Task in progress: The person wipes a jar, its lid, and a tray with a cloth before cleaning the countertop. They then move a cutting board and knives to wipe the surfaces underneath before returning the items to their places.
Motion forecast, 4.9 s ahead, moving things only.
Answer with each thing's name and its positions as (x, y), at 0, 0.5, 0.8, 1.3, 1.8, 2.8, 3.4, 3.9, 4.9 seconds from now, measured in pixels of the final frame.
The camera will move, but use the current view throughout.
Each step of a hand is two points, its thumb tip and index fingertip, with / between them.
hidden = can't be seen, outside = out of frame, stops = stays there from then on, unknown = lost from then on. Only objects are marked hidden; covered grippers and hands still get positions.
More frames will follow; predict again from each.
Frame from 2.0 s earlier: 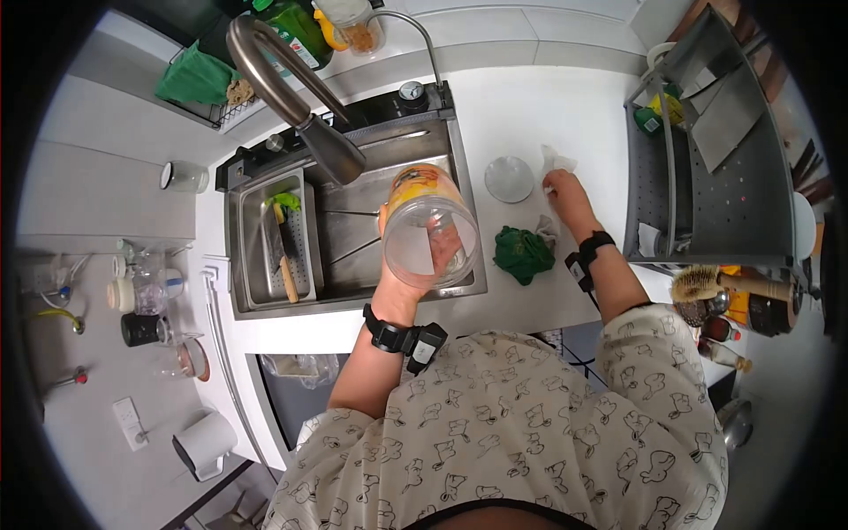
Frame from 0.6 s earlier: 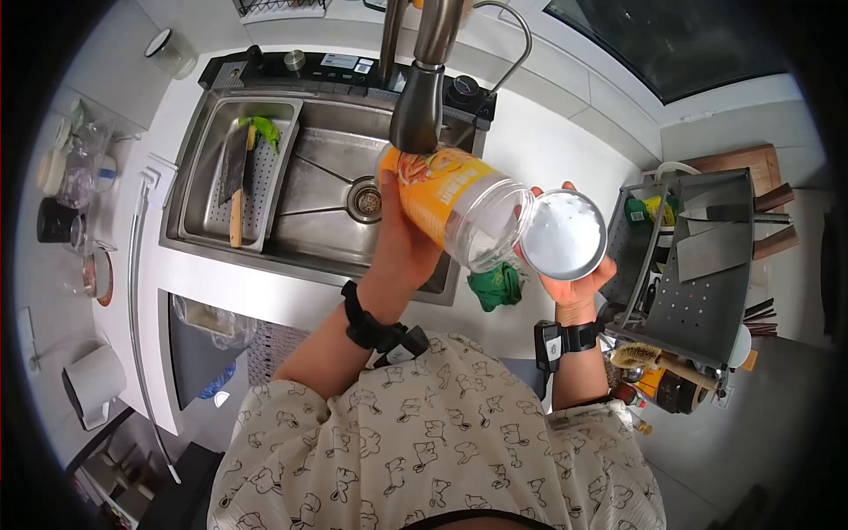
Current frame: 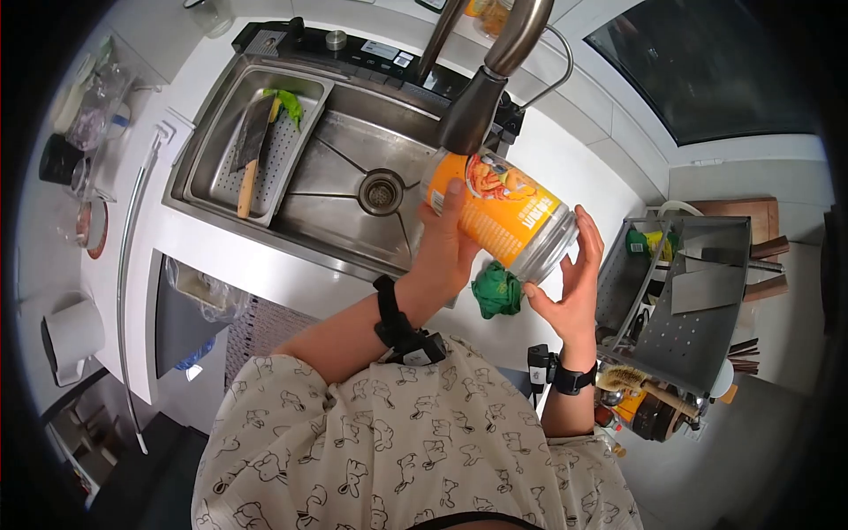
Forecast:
clear jar with orange label: (498, 209) (508, 221) (514, 214) (511, 264) (507, 265) (547, 218) (542, 220) (538, 227) (540, 228)
round silver jar lid: (556, 249) (555, 274) (568, 252) (560, 272) (515, 259) (556, 214) (552, 218) (550, 226) (552, 227)
white paper wipe: hidden hidden hidden hidden hidden (571, 249) (565, 182) (565, 210) (553, 248)
left hand: (450, 182)/(463, 173) (483, 213)/(453, 185) (483, 217)/(466, 189) (491, 261)/(482, 238) (481, 265)/(474, 216) (547, 245)/(546, 176) (544, 248)/(545, 185) (543, 256)/(543, 193) (541, 257)/(542, 196)
right hand: (521, 286)/(579, 215) (589, 245)/(536, 246) (595, 253)/(572, 222) (571, 263)/(572, 237) (559, 247)/(576, 209) (575, 248)/(580, 243) (569, 196)/(571, 185) (555, 218)/(560, 211) (563, 229)/(571, 225)

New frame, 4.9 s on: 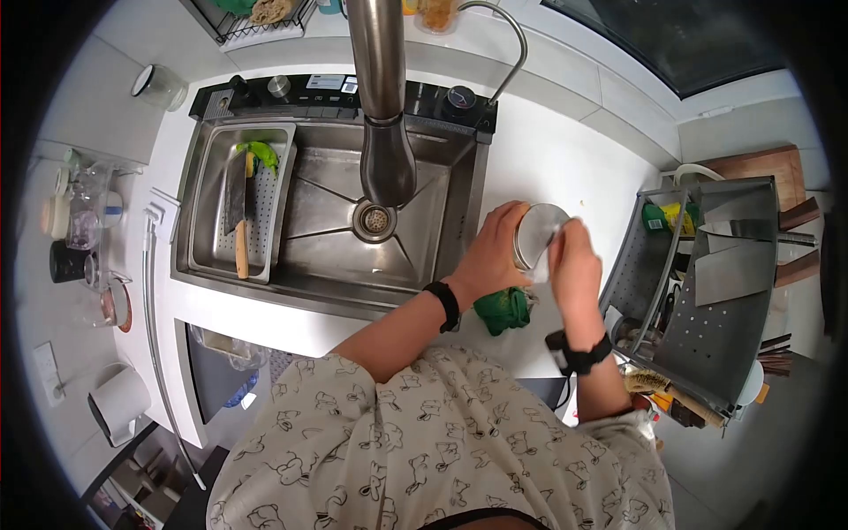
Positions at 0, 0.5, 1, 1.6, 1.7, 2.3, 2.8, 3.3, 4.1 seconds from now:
white paper wipe: (545, 262) (555, 237) (618, 246) (568, 244) (556, 216) (562, 238) (533, 215) (553, 243) (543, 229)
left hand: (535, 272)/(523, 205) (532, 283)/(528, 220) (536, 286)/(544, 225) (541, 275)/(537, 215) (540, 274)/(534, 214) (542, 271)/(533, 210) (543, 271)/(529, 211) (543, 277)/(532, 213) (537, 269)/(523, 206)
right hand: (554, 238)/(561, 232) (522, 237)/(529, 234) (656, 232)/(647, 231) (575, 242)/(578, 224) (564, 234)/(567, 218) (567, 244)/(567, 232) (546, 231)/(541, 216) (558, 266)/(553, 250) (545, 236)/(547, 217)

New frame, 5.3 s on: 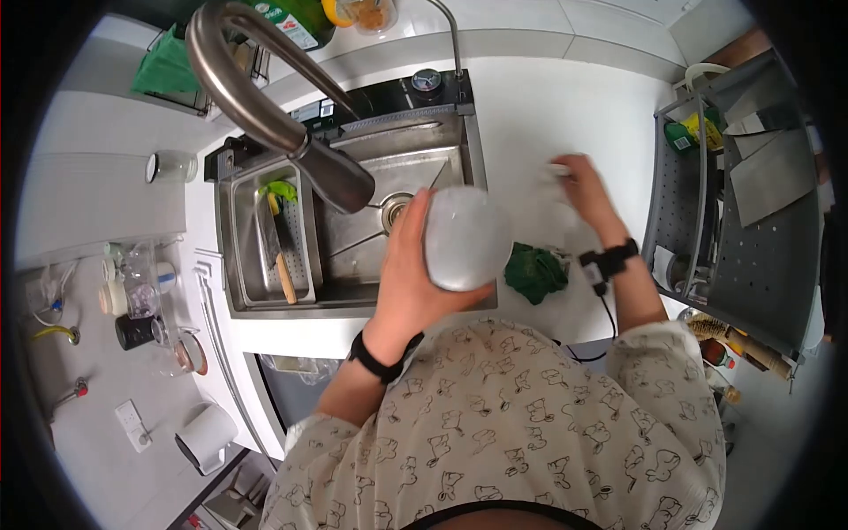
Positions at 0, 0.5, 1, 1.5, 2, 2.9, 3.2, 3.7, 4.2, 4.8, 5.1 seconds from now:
clear jar with orange label: (466, 241) (446, 256) (512, 206) (520, 207) (521, 205) (513, 204) (509, 204) stops
round silver jar lid: (466, 238) (417, 264) (522, 198) (532, 200) (535, 195) stops
white paper wipe: (558, 174) (572, 175) (588, 177) (521, 179) (556, 223) (580, 216) (569, 205) (546, 225) (596, 211) (550, 225) (552, 232)
left hand: (481, 286)/(425, 194) (447, 308)/(371, 228) (529, 245)/(494, 153) (540, 232)/(512, 160) (538, 232)/(512, 161) (544, 228)/(528, 159) stops
right hand: (563, 179)/(555, 160) (467, 219)/(462, 198) (602, 175)/(595, 157) (535, 183)/(517, 169) (563, 233)/(554, 222) (583, 218)/(580, 207) (575, 221)/(568, 206) (555, 239)/(546, 223) (603, 218)/(602, 206) (560, 233)/(551, 219) (559, 238)/(549, 226)

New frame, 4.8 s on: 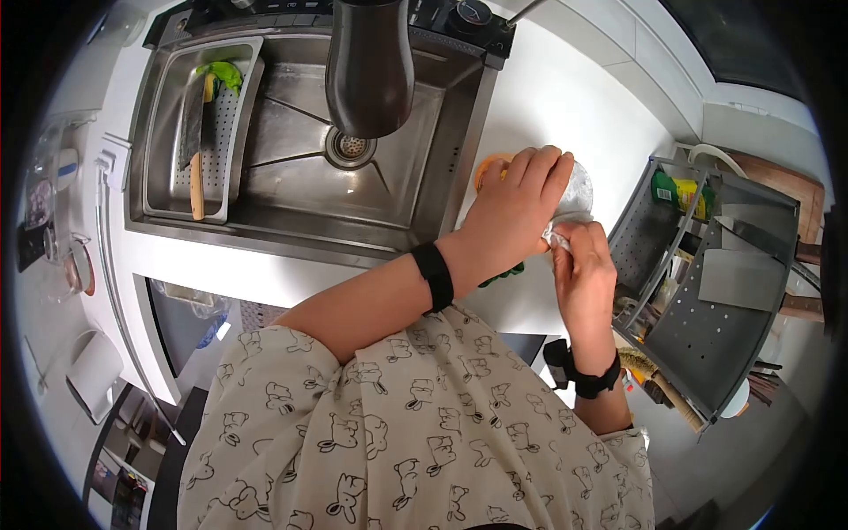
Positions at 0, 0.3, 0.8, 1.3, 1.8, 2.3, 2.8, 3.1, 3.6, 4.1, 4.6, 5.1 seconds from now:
round silver jar lid: (562, 193) (563, 194) (565, 195) (570, 194) (572, 192) (565, 187) (555, 202) (559, 203) (554, 203) (543, 204) (542, 209) (537, 210)
white paper wipe: (559, 233) (559, 240) (584, 226) (573, 235) (574, 237) (579, 216) (554, 239) (561, 239) (555, 245) (577, 207) (563, 232) (568, 229)
right hand: (565, 244)/(565, 228) (561, 249)/(560, 234) (586, 238)/(588, 223) (572, 242)/(577, 229) (575, 242)/(581, 235) (580, 219)/(588, 210) (566, 251)/(566, 235) (567, 248)/(571, 238) (561, 250)/(566, 235) (589, 205)/(597, 194) (588, 211)/(599, 212) (586, 218)/(596, 222)

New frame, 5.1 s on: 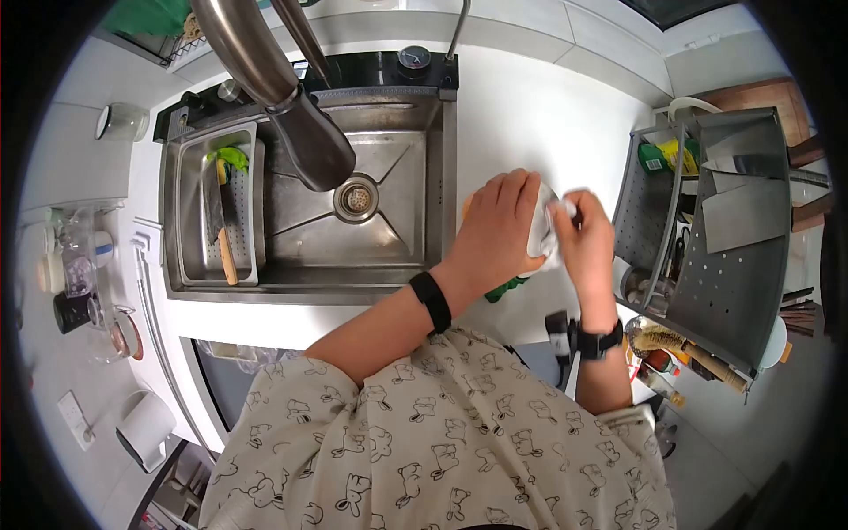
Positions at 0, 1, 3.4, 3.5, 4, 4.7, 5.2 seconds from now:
clear jar with orange label: (504, 215) (451, 187) (678, 59) stops
round silver jar lid: (539, 220) (463, 182) (699, 52) stops
white paper wipe: (556, 225) (571, 179) hidden hidden (567, 207) stops
translucent white plastic container: hidden outside hidden hidden hidden (722, 44) (722, 44)
left hand: (536, 250)/(536, 179) (517, 229)/(524, 138) unknown
right hand: (555, 207)/(567, 208) (580, 182)/(590, 162) unknown

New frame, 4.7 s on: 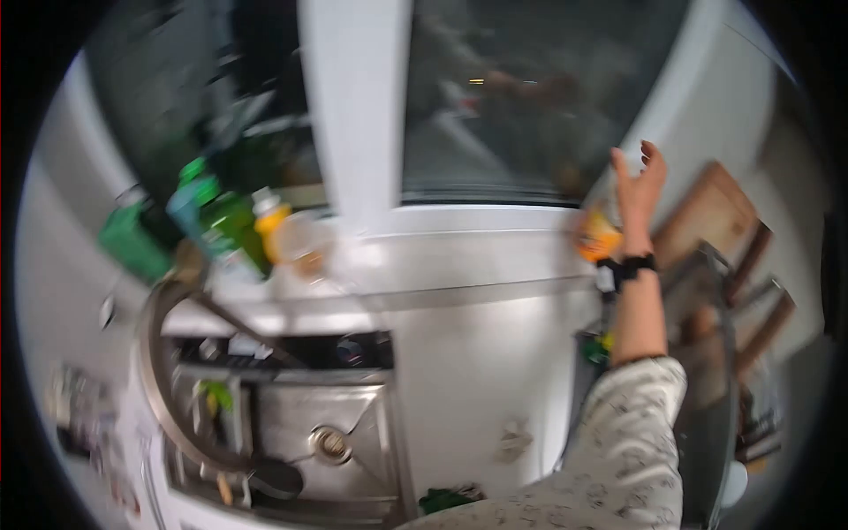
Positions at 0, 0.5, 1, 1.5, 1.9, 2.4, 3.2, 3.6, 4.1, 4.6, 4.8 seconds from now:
white paper wipe: (513, 440) (513, 440) (513, 440) (513, 440) (513, 440) (513, 440) (510, 429) (521, 322) (509, 308) (503, 316) (501, 316)
small clear container with amber contents: (306, 246) (308, 248) (361, 191) (676, 135) (662, 149) (666, 151) (665, 165) stops
left hand: (342, 523)/(340, 519) outside (336, 491)/(338, 489) (371, 483)/(372, 479) (373, 477)/(374, 473) unknown
right hand: (614, 153)/(648, 141) (296, 261)/(293, 207) (356, 195)/(376, 145) (674, 115)/(697, 113) (664, 124)/(694, 127) (659, 147)/(689, 140) (516, 435)/(511, 420) (531, 317)/(533, 303) (519, 311)/(511, 301) (514, 312)/(516, 306) (513, 313)/(518, 299)

